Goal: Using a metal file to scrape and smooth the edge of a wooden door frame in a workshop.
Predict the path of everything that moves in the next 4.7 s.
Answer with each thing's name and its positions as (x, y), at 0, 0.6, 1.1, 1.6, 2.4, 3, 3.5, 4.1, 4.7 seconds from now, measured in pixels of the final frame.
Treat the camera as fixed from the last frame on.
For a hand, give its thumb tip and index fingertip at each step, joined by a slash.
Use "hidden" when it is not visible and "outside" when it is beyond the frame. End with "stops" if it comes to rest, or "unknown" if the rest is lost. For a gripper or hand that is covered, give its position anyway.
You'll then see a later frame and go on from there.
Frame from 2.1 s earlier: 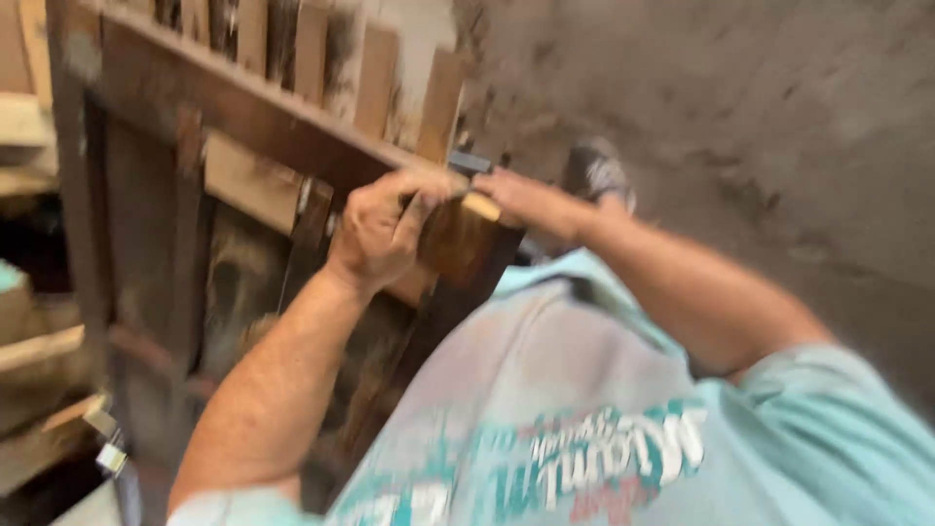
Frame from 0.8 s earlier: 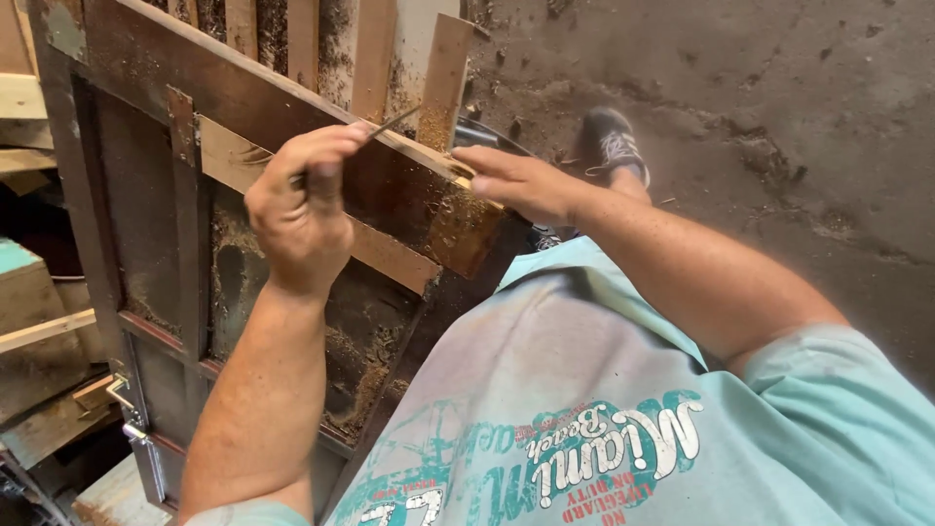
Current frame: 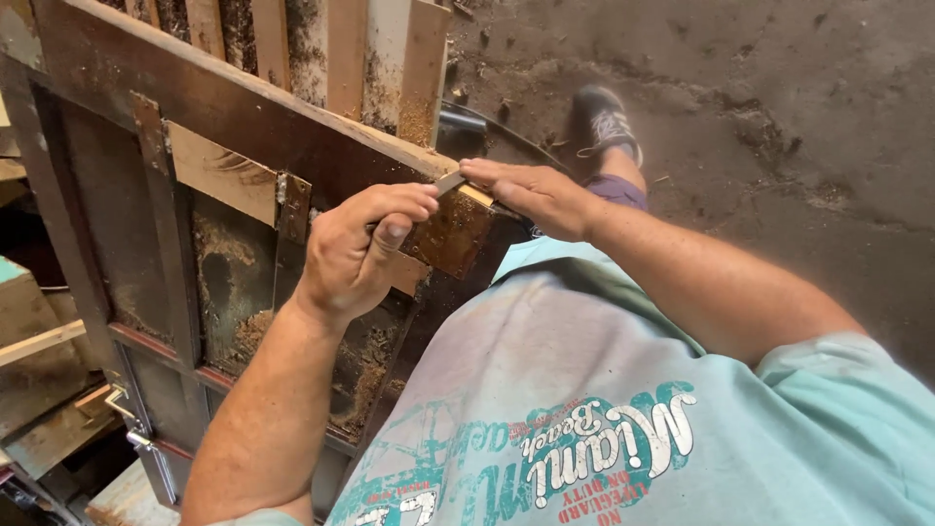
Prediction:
flat metal file: (435, 188) (482, 195) (496, 214) (475, 220) (489, 192) (448, 220) (451, 208) (441, 194) (443, 201)
left hand: (402, 219)/(428, 216) (467, 228)/(476, 231) (495, 239)/(497, 235) (473, 255)/(483, 251) (478, 249)/(480, 240) (436, 263)/(457, 254) (427, 220)/(450, 225) (407, 228)/(429, 225) (405, 245)/(429, 240)
right hand: (496, 182)/(463, 168) (531, 197)/(497, 177) (529, 200)/(502, 185) (529, 214)/(496, 191) (521, 210)/(497, 180) (503, 217)/(468, 187) (498, 199)/(470, 177) (488, 195)/(463, 170) (495, 194)/(465, 179)

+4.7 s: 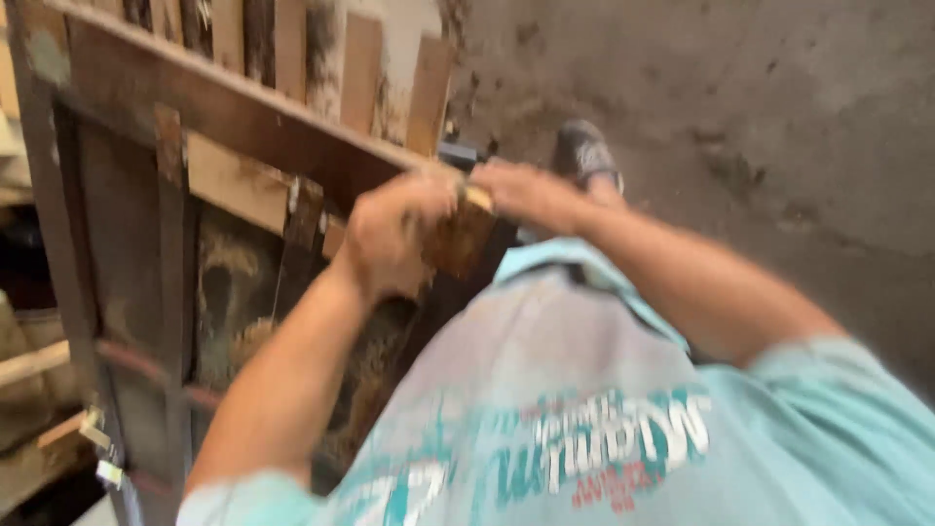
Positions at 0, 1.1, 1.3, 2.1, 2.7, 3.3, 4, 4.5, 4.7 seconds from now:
flat metal file: (457, 190) (460, 175) (468, 179) (455, 179) (468, 186) (464, 193) (484, 193) (493, 195) (450, 172)
left hand: (435, 208)/(450, 214) (459, 203)/(459, 196) (476, 214)/(482, 211) (414, 156)/(434, 170) (418, 159)/(425, 166) (415, 159)/(422, 155) (420, 171)/(431, 164) (433, 175)/(441, 172) (393, 153)/(410, 151)
right hand: (500, 192)/(471, 181) (489, 182)/(465, 168) (494, 180)/(468, 174) (512, 180)/(497, 174) (520, 181)/(518, 191) (521, 185)/(511, 199) (527, 190)/(527, 213) (542, 200)/(534, 207) (506, 169)/(510, 194)

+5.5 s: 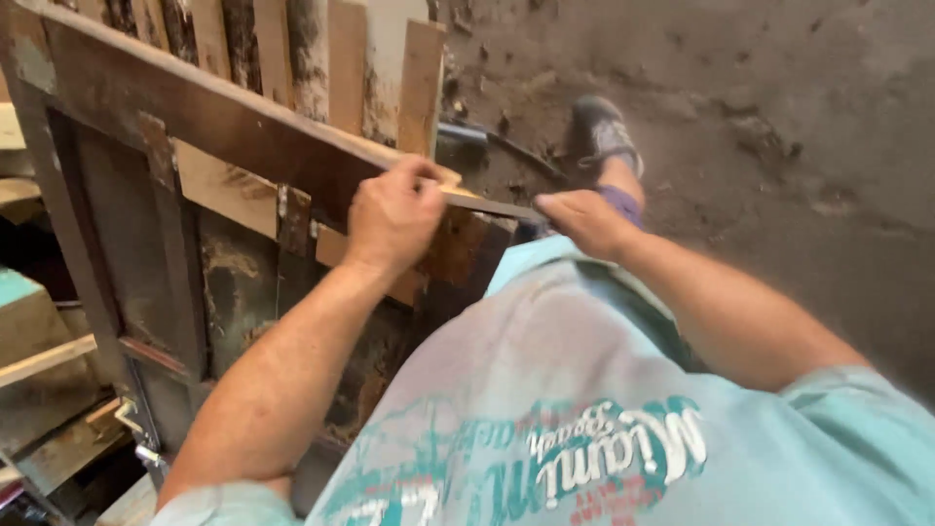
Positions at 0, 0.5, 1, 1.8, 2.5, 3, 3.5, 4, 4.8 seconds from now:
flat metal file: (489, 206) (460, 199) (428, 178) (472, 197) (471, 204) (446, 191) (496, 211) (495, 207) (487, 204)
left hand: (424, 184)/(437, 182) (404, 176)/(413, 170) (367, 158)/(381, 153) (393, 151)/(408, 147) (416, 187)/(422, 177) (385, 165)/(401, 163) (438, 188)/(454, 189) (438, 189)/(455, 189) (425, 191)/(441, 191)
right hand: (538, 198)/(546, 225) (518, 190)/(521, 207) (497, 182)/(502, 202) (529, 186)/(534, 208) (534, 215)/(519, 200) (502, 187)/(500, 208) (540, 200)/(536, 219) (538, 204)/(544, 224) (538, 199)/(533, 220)

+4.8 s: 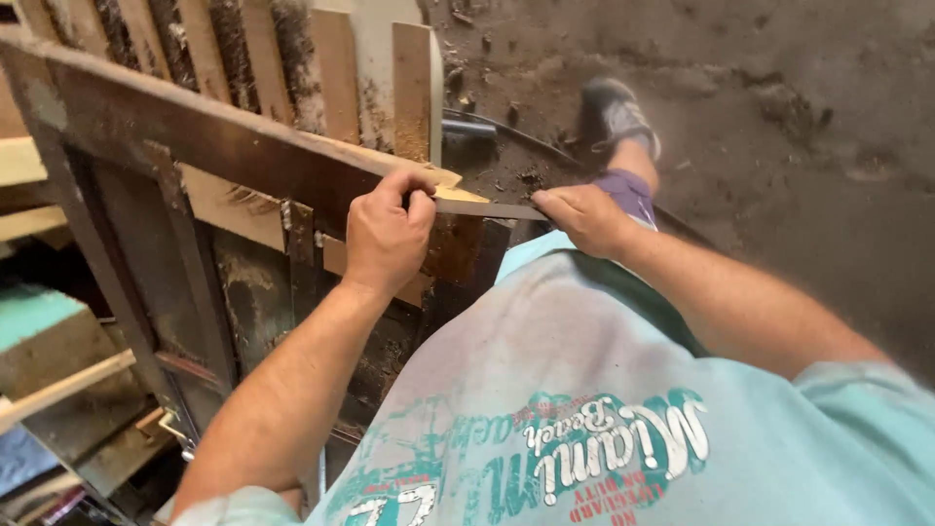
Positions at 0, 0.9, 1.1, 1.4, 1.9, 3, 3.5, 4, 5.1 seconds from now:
flat metal file: (486, 209) (487, 210) (427, 176) (481, 202) (446, 191) (438, 188) (466, 191) (447, 183) (462, 192)
left hand: (418, 204)/(435, 202) (416, 202)/(435, 199) (363, 168)/(385, 165) (410, 187)/(425, 182) (384, 184)/(405, 180) (376, 172)/(392, 169) (414, 183)/(406, 182) (405, 180)/(388, 178) (412, 180)/(398, 181)
right hand: (541, 197)/(538, 219) (538, 191)/(547, 219) (492, 163)/(504, 191) (533, 185)/(534, 206) (502, 178)/(521, 207) (503, 178)/(492, 183) (526, 183)/(540, 204) (497, 181)/(520, 202) (508, 188)/(528, 204)

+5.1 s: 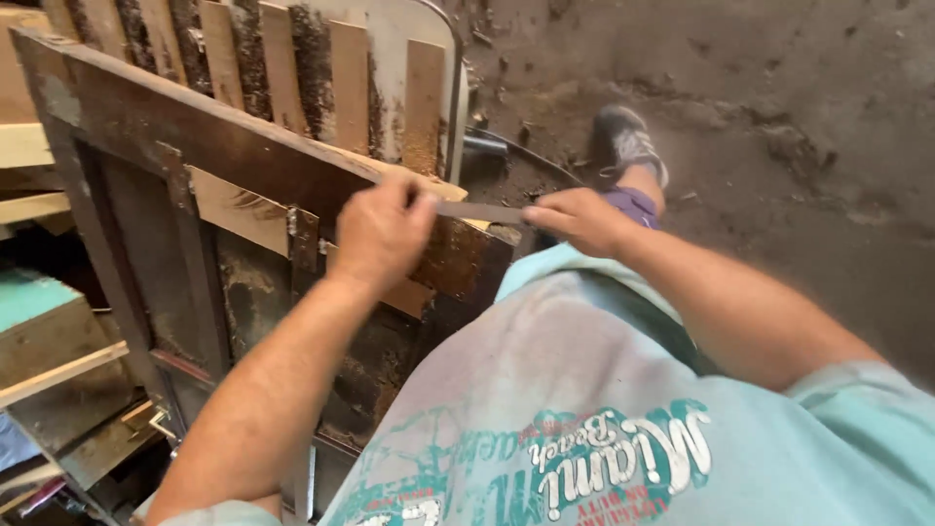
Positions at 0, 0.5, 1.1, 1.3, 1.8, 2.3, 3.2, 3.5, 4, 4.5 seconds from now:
flat metal file: (479, 212) (452, 190) (485, 215) (475, 206) (451, 189) (444, 206) (460, 205) (443, 189) (448, 193) (486, 214)
left hand: (431, 198)/(417, 197) (409, 184)/(400, 186) (437, 202)/(428, 205) (428, 193)/(418, 196) (409, 184)/(395, 188) (406, 191)/(394, 196) (398, 200)/(385, 207) (384, 188)/(375, 199) (399, 188)/(388, 193) (426, 204)/(413, 212)
right hand: (525, 211)/(544, 228) (512, 196)/(529, 220) (534, 213)/(556, 242) (527, 202)/(552, 234) (524, 197)/(521, 221) (513, 201)/(518, 225) (511, 205)/(520, 227) (503, 198)/(517, 221) (506, 196)/(517, 224) (533, 211)/(550, 239)

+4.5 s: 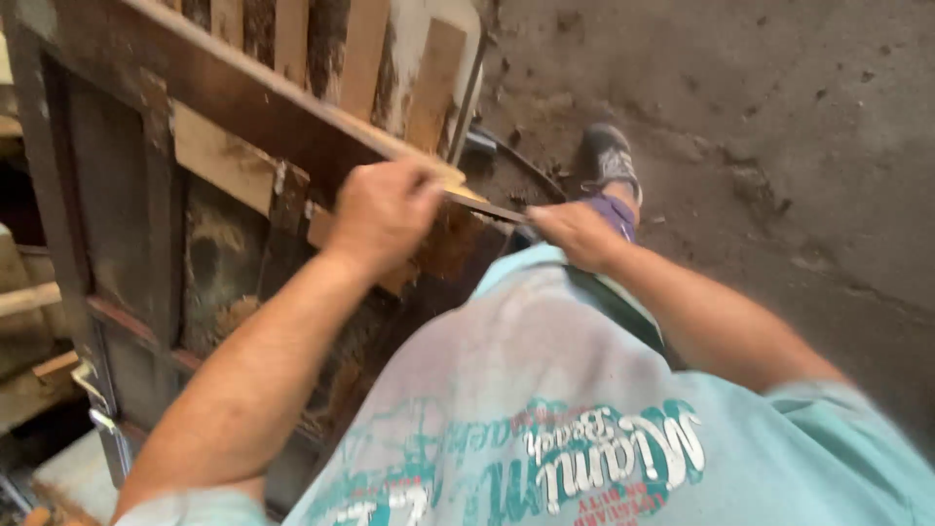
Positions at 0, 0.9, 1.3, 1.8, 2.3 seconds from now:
flat metal file: (482, 207) (375, 337) stops
left hand: (439, 185)/(424, 191) (327, 404)/(334, 402) (316, 482)/(319, 471) unknown
right hand: (532, 209)/(542, 240) (367, 320)/(364, 308) (380, 393)/(360, 383) (491, 477)/(477, 459) (661, 372)/(647, 351)

